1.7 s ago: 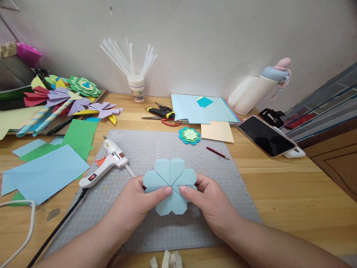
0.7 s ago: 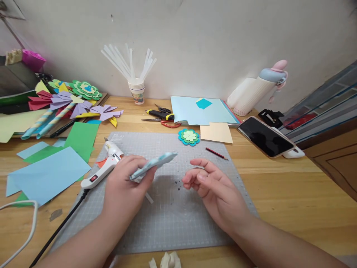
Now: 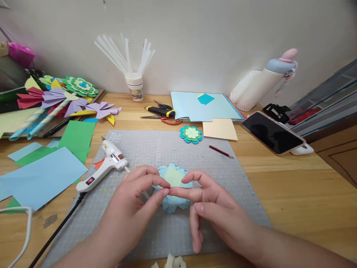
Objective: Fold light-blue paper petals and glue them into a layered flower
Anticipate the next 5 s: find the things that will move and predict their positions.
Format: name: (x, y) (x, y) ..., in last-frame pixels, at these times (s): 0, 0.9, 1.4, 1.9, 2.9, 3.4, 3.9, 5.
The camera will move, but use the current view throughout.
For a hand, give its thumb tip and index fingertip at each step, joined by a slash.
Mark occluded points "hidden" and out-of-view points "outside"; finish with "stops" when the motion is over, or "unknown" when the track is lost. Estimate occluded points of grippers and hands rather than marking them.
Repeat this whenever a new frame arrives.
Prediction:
light-blue paper flower with green square backing: (173, 186) (173, 186) (173, 186) (172, 187) (177, 196) (182, 191) (171, 180) (172, 191)
left hand: (164, 187)/(167, 191) (151, 182)/(155, 187) (167, 190)/(164, 192) (159, 164)/(160, 166) (180, 174)/(173, 164) (181, 187)/(179, 174) (173, 176)/(166, 162) (180, 188)/(172, 194)
right hand: (193, 205)/(187, 185) (210, 188)/(193, 169) (196, 170)/(193, 162) (181, 201)/(179, 168) (181, 219)/(178, 161) (187, 198)/(193, 146) (189, 182)/(183, 163) (182, 184)/(175, 186)

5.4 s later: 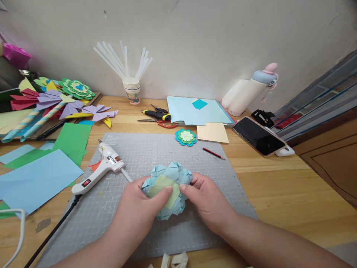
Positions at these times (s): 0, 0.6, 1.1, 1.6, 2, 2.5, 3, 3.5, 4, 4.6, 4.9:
light-blue paper flower with green square backing: (168, 191) (154, 174) (154, 173) (154, 173) (153, 174) (159, 177) (161, 178) (156, 174) (157, 173) (166, 179) (169, 180)
left hand: (174, 187)/(167, 193) (161, 171)/(157, 170) (160, 169)/(156, 168) (161, 169)/(157, 168) (161, 169)/(157, 168) (163, 172)/(162, 170) (167, 176)/(164, 175) (162, 172)/(160, 171) (163, 172)/(162, 170) (162, 176)/(150, 159) (155, 178)/(151, 170)
right hand: (177, 186)/(172, 187) (192, 183)/(193, 165) (194, 180)/(190, 185) (194, 174)/(187, 174) (194, 177)/(190, 170) unknown

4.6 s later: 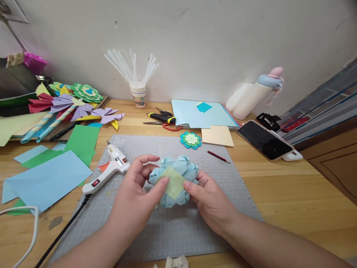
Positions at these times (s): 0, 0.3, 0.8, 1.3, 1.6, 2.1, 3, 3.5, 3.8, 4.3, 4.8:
light-blue paper flower with green square backing: (173, 181) (177, 181) (177, 185) (181, 183) (181, 183) (181, 183) (182, 184) (181, 194) (183, 192) (182, 193) (182, 188)
left hand: (170, 178)/(158, 161) (163, 180)/(160, 172) (163, 181)/(167, 179) (163, 180)/(172, 176) (163, 182)/(175, 178) (162, 178)/(160, 172) (165, 180)/(175, 178) (168, 180)/(175, 181) (168, 182)/(178, 180) (166, 186)/(177, 188) (171, 178)/(168, 174)
right hand: (182, 182)/(177, 174) (183, 182)/(181, 176) (181, 187)/(180, 177) (185, 183)/(184, 174) (186, 183)/(185, 172) (186, 180)/(182, 171) (185, 183)/(182, 173) (183, 188)/(179, 177) (184, 184)/(181, 174) (185, 183)/(181, 176) (185, 186)/(187, 184)

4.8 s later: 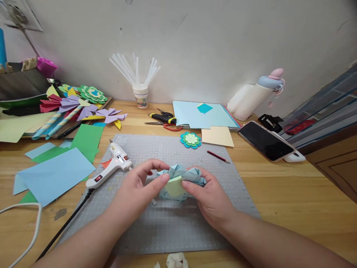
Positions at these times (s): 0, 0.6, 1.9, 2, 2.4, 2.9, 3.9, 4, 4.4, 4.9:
light-blue paper flower with green square backing: (178, 184) (174, 194) (174, 195) (174, 195) (174, 196) (174, 200) (168, 186) (168, 185) (169, 197) (169, 198)
left hand: (168, 173)/(166, 170) (173, 184)/(168, 193) (176, 185)/(172, 191) (176, 185)/(172, 191) (173, 183)/(164, 191) (177, 187)/(169, 193) (169, 170)/(166, 174) (170, 171)/(166, 175) (176, 183)/(169, 189) (177, 184)/(173, 191)
right hand: (182, 182)/(184, 180) (180, 184)/(182, 181) (179, 182)/(181, 188) (180, 182)/(182, 189) (178, 184)/(183, 191) (178, 186)/(184, 192) (195, 164)/(191, 171) (195, 164)/(194, 166) (180, 183)/(184, 169) (182, 185)/(179, 188)

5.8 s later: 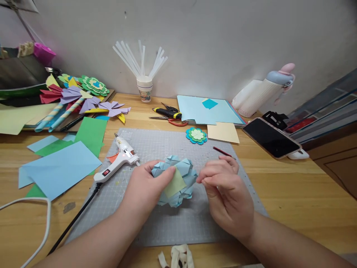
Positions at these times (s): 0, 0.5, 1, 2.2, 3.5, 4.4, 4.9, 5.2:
light-blue paper flower with green square backing: (174, 181) (171, 168) (185, 189) (186, 175) (185, 180) (185, 183) stops
white hot glue gun: (122, 156) (122, 156) (122, 156) (122, 156) (125, 190) (130, 190) stops
left hand: (177, 167)/(173, 173) (166, 152)/(167, 153) (185, 175)/(178, 177) (181, 170)/(175, 175) (129, 202)/(133, 213) (136, 198)/(145, 188) stops

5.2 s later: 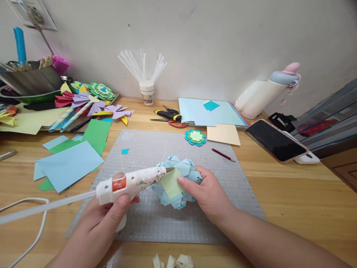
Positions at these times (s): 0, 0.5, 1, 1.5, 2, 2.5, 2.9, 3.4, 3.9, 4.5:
light-blue paper flower with green square backing: (176, 182) (176, 182) (175, 182) (176, 181) (178, 179) (180, 176) (181, 175) (182, 175) (179, 177) (176, 182)
white hot glue gun: (127, 187) (125, 187) (127, 186) (125, 187) (122, 188) (119, 188) (118, 188) (118, 189) (115, 193) (125, 165)
left hand: (129, 192)/(139, 185) (125, 194)/(133, 186) (130, 192)/(134, 198) (127, 194)/(130, 205) (121, 195)/(125, 203) (121, 194)/(125, 206) (122, 195)/(123, 207) (121, 197)/(130, 198) (117, 201)/(124, 195) (123, 174)/(129, 158)
right hand: (178, 178)/(175, 176) (178, 177)/(176, 175) (178, 177)/(175, 175) (178, 176)/(176, 174) (180, 174)/(178, 171) (183, 172)/(181, 168) (184, 169)/(182, 167) (185, 170)/(183, 166) (183, 171)/(181, 167) (182, 175)/(178, 172)

